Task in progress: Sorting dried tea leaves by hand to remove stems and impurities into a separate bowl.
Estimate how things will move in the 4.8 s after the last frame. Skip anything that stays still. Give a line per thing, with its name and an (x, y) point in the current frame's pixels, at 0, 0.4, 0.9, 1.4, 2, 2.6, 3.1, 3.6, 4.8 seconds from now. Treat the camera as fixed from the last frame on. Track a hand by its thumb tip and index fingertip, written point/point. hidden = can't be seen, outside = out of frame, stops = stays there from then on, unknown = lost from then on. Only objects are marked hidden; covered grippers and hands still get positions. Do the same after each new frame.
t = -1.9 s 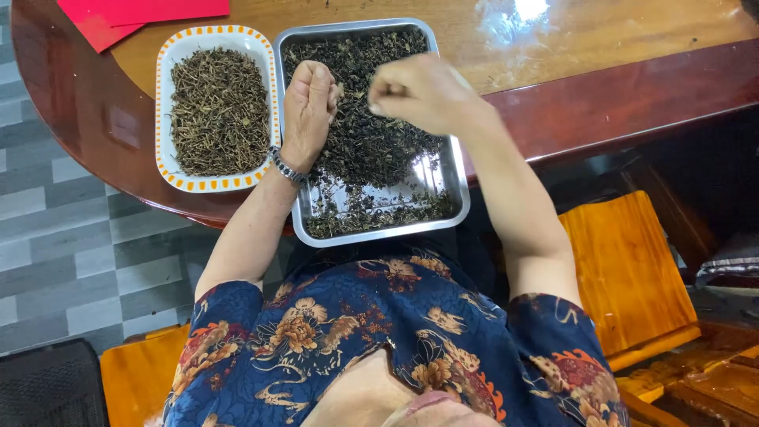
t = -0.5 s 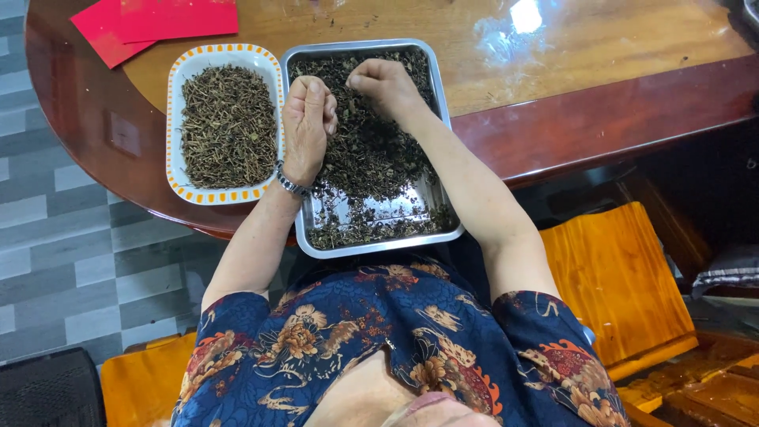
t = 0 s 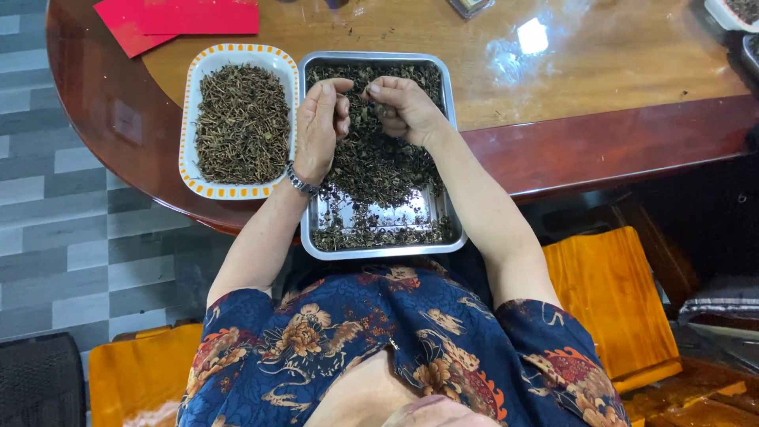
dried tea sprig: hidden hidden hidden hidden hidden hidden (369, 85) (370, 95) (363, 99)
left hand: (330, 85)/(353, 87) (372, 105)/(367, 89) (349, 93)/(353, 88) (353, 94)/(356, 91) (353, 94)/(355, 90) (352, 94)/(353, 95) (353, 96)/(357, 90) (363, 104)/(363, 89) (361, 105)/(361, 96)
right hand: (369, 90)/(370, 97) (369, 97)/(378, 104) (376, 85)/(395, 107) (367, 91)/(364, 102) (369, 75)/(378, 86) (363, 95)/(364, 103) (369, 85)/(377, 91) (373, 91)/(376, 108) (388, 103)/(390, 106)

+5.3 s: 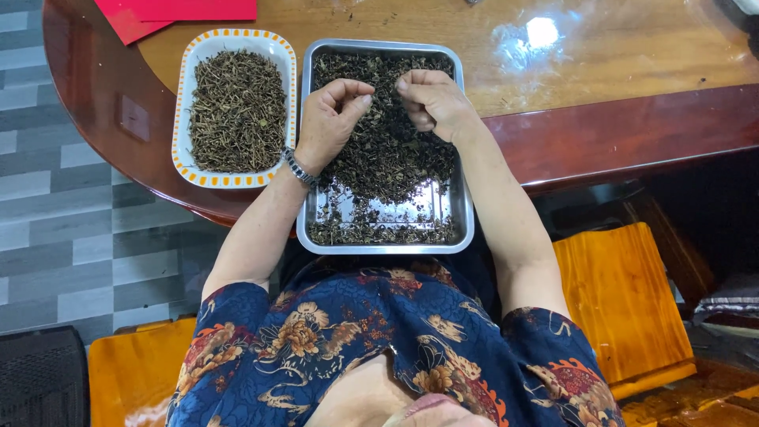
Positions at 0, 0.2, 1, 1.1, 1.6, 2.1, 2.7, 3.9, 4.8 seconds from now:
left hand: (370, 99)/(373, 93) (365, 93)/(368, 86) (306, 71)/(328, 77) (308, 73)/(329, 78) (313, 72)/(334, 79) (315, 72)/(336, 79) (316, 73)/(337, 81) (319, 75)/(339, 80) (373, 101)/(372, 102)
right hand: (395, 86)/(404, 94) (399, 82)/(409, 93) (329, 92)/(334, 93) (342, 104)/(346, 106) (387, 83)/(406, 99) (354, 114)/(376, 93) (343, 95)/(345, 65) (385, 94)/(383, 92) (392, 75)/(397, 82)

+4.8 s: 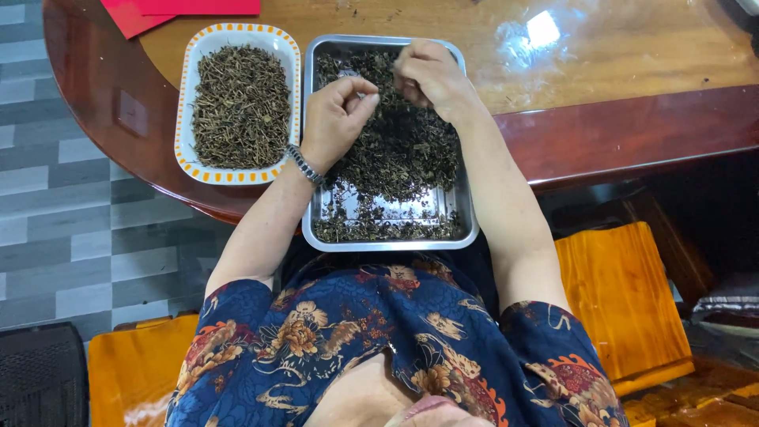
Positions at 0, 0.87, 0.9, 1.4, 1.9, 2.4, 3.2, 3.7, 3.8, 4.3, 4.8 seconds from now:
left hand: (377, 96)/(377, 97) (391, 133)/(394, 121) (391, 133)/(393, 123) (389, 131)/(390, 125) (397, 120)/(391, 98) (378, 92)/(377, 96) (356, 84)/(364, 91) (362, 81)/(370, 97) stops
right hand: (397, 70)/(401, 77) (400, 76)/(400, 84) (399, 77)/(401, 86) (397, 107)/(397, 107) (401, 108)/(404, 115) (383, 93)/(386, 95) (407, 61)/(411, 64) (390, 88)/(396, 94) (394, 78)/(401, 88) (398, 102)/(405, 102) (389, 115)/(404, 88)

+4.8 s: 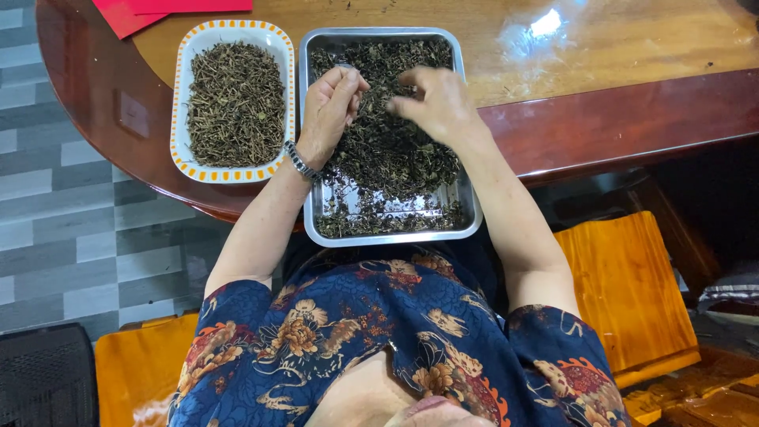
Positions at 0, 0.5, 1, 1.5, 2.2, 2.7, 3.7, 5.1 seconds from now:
left hand: (355, 73)/(366, 90) (355, 73)/(365, 90) (358, 74)/(366, 92) (360, 72)/(368, 92) (357, 74)/(367, 93) (356, 72)/(365, 91) (383, 108)/(388, 102) (386, 101)/(386, 99)
right hand: (384, 108)/(399, 81) (377, 148)/(381, 152) (410, 126)/(412, 121) (355, 141)/(364, 140) (391, 103)/(406, 110) (408, 62)/(416, 68) (421, 82)/(410, 82) (401, 84)/(405, 79)

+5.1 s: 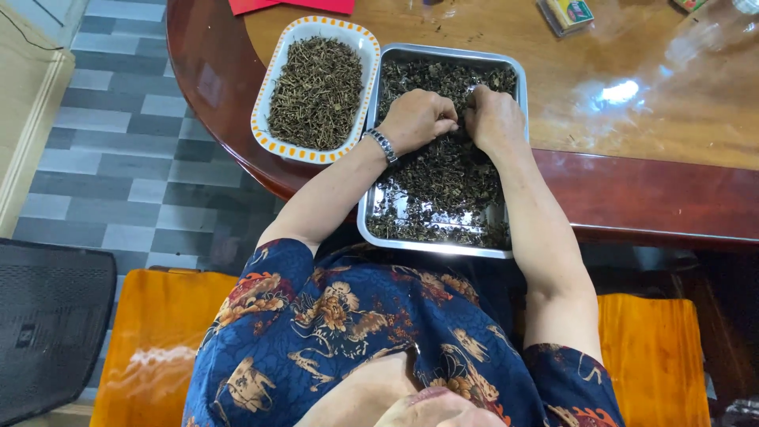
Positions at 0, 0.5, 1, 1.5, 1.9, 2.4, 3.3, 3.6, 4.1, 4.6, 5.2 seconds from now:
left hand: (454, 123)/(455, 122) (451, 117)/(450, 117) (458, 107)/(463, 95) (459, 84)/(454, 88) (447, 73)/(442, 79) (448, 97)/(455, 90) (448, 130)/(446, 129) (446, 126)/(443, 129) (448, 119)/(448, 116) stops
right hand: (471, 111)/(476, 107) (464, 102)/(467, 101) (469, 96)/(467, 108) (464, 96)/(466, 109) (427, 147)/(439, 132) (452, 112)/(448, 109) (465, 104)/(464, 108) (468, 103)/(465, 109) (472, 108)/(467, 100) (475, 107)/(473, 96) (468, 108)/(463, 102)

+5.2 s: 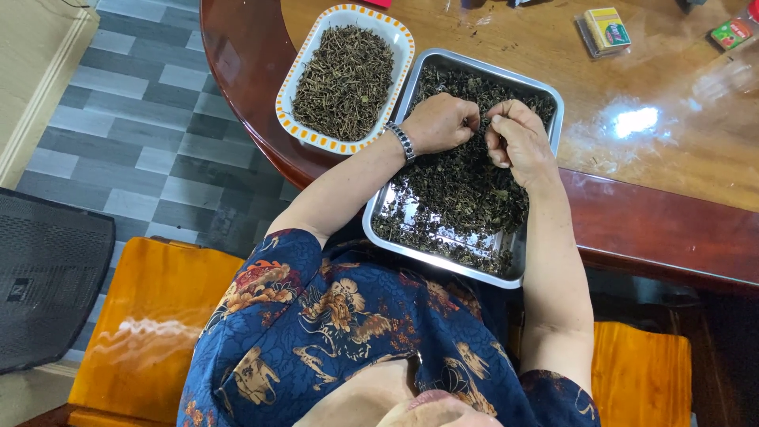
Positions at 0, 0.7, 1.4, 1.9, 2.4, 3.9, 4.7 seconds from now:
left hand: (471, 131)/(472, 130) (470, 138)/(470, 137) (468, 139)/(467, 138) (470, 136)/(466, 136) (484, 114)/(475, 118) (464, 137)/(461, 142) (468, 131)/(463, 134)
right hand: (496, 120)/(491, 113) (491, 120)/(489, 116) (489, 124)/(489, 118) (497, 126)/(494, 118) (507, 118)/(504, 110) (496, 142)/(496, 145) (517, 113)/(517, 106)

